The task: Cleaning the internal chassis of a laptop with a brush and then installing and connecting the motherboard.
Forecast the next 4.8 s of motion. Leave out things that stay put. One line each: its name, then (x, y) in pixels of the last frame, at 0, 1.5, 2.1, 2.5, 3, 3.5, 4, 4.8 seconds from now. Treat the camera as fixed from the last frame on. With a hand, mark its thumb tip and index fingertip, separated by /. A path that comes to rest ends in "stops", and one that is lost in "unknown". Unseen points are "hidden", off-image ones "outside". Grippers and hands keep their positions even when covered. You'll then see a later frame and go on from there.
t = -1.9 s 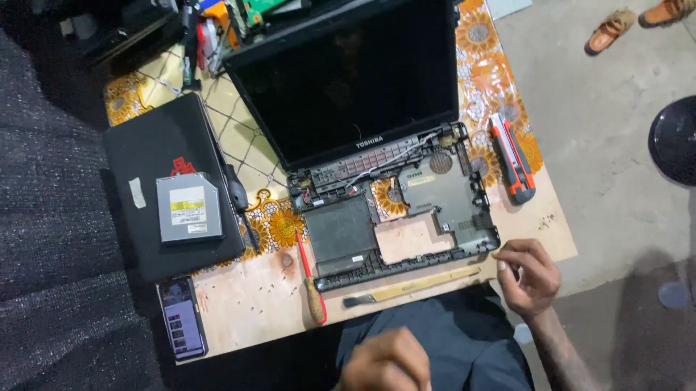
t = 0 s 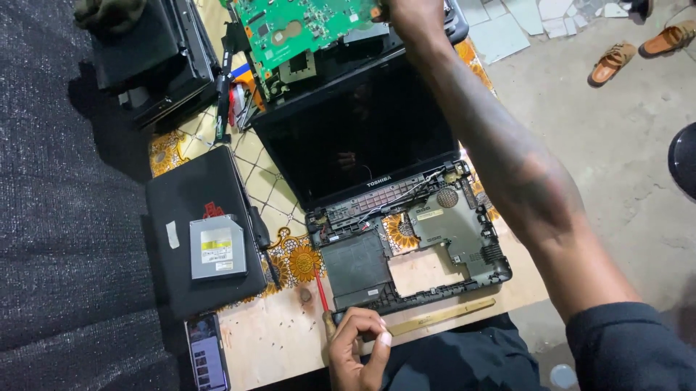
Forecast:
green laptop motherboard with fan: (307, 22) (430, 358) (429, 354) (423, 355) (421, 356) (419, 357) (425, 336) (430, 293)
left hand: (386, 329)/(386, 334) (388, 382)/(420, 319) (394, 377)/(427, 313) (388, 379)/(423, 313) (387, 379)/(421, 315) (386, 379)/(420, 311) (377, 352)/(370, 349) (363, 294)/(361, 277)
right hand: outside (457, 328)/(452, 314) (450, 317)/(446, 308) (445, 317)/(441, 308) (438, 316)/(438, 312) (439, 320)/(432, 320) (478, 271)/(478, 255) (497, 276)/(492, 255)

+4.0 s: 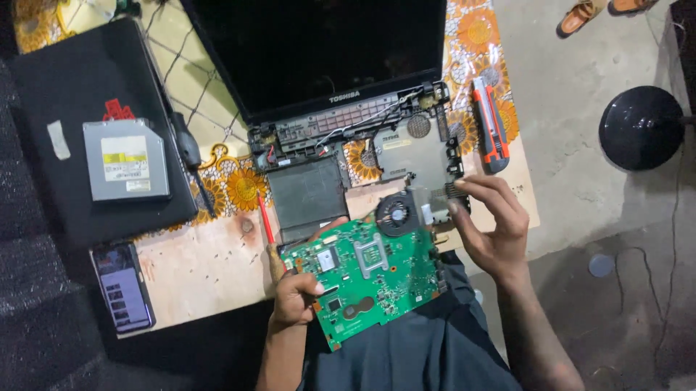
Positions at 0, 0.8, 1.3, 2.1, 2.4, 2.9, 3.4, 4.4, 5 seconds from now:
green laptop motherboard with fan: (372, 272) (384, 232) (389, 216) (436, 181) (468, 175) (466, 191) (416, 183) (415, 189) (406, 191)
black and white laptop wires: (360, 126) (360, 126) (360, 126) (360, 126) (364, 121) (369, 122) (373, 116) (357, 124) (354, 125)
left hand: (323, 286)/(315, 283) (313, 229)/(311, 211) (324, 216)/(321, 200) (342, 185)/(342, 172) (347, 154)/(350, 143) (362, 145)/(356, 143) (353, 119)/(348, 126) (329, 193)/(331, 181) (326, 153)/(331, 149)
right hand: (445, 211)/(448, 194) (457, 217)/(454, 195) (459, 210)/(458, 190) (505, 189)/(513, 175) (531, 192)/(541, 183) (532, 201)/(544, 191) (478, 181)/(489, 166) (477, 179)/(486, 163) (465, 179)/(472, 164)

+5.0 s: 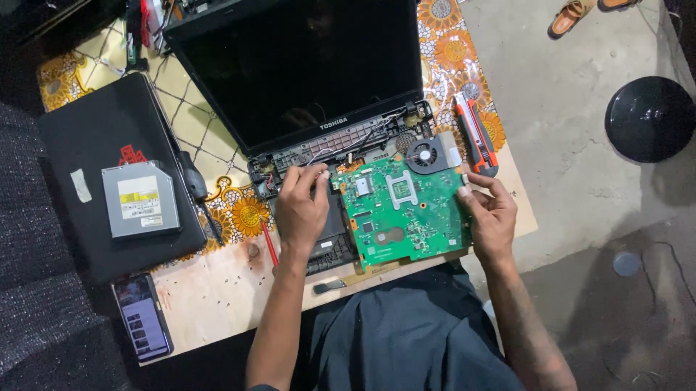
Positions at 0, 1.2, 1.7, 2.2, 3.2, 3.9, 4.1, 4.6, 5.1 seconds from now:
green laptop motherboard with fan: (405, 206) (393, 202) (396, 202) (394, 203) (393, 202) stops
left hand: (324, 177)/(328, 173) (349, 163)/(345, 155) (351, 158)/(351, 156) (351, 185)/(350, 184) (349, 228)/(338, 214) stops
right hand: (460, 190)/(466, 175) (444, 188)/(450, 173) (443, 186)/(450, 171) (446, 192)/(454, 171) (449, 195)/(454, 183) (446, 196)/(451, 190) (447, 195)/(452, 194) (447, 189)/(451, 192) (449, 187)/(451, 192)

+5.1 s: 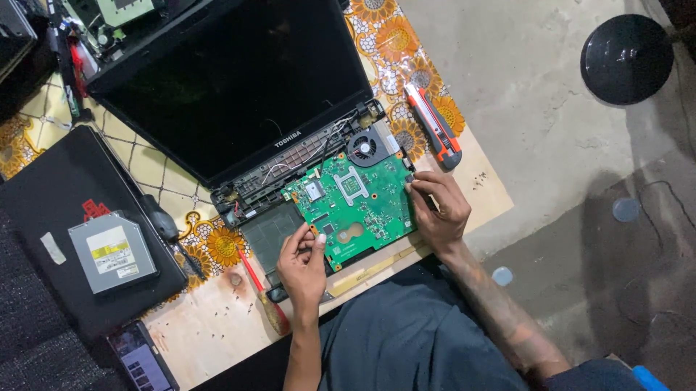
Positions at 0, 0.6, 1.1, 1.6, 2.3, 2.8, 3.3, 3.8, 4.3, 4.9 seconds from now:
right hand: (408, 182)/(411, 187) (415, 190)/(421, 193) (413, 188)/(420, 180) (418, 190)/(422, 188) stops

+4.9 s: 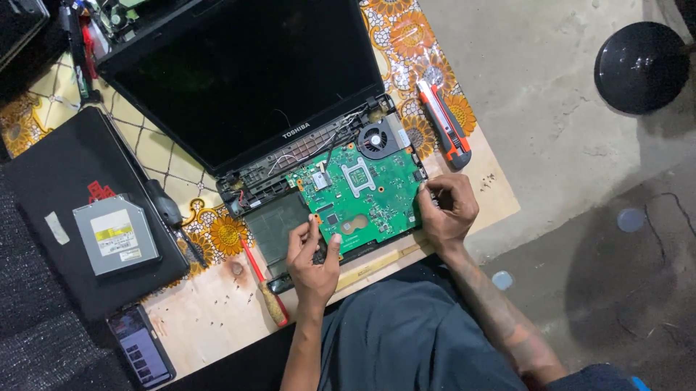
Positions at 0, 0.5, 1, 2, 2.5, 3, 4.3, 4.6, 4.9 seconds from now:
left hand: (332, 237)/(310, 216) (330, 234)/(312, 215) (329, 234)/(318, 218) (321, 225)/(306, 206) (321, 223)/(313, 205) (324, 226)/(315, 205) (307, 184)/(308, 181) (305, 181)/(307, 178) (303, 180)/(306, 177)
right hand: (426, 183)/(429, 184) (448, 197)/(447, 185) (424, 196)/(430, 180) (422, 180)/(425, 167) stops

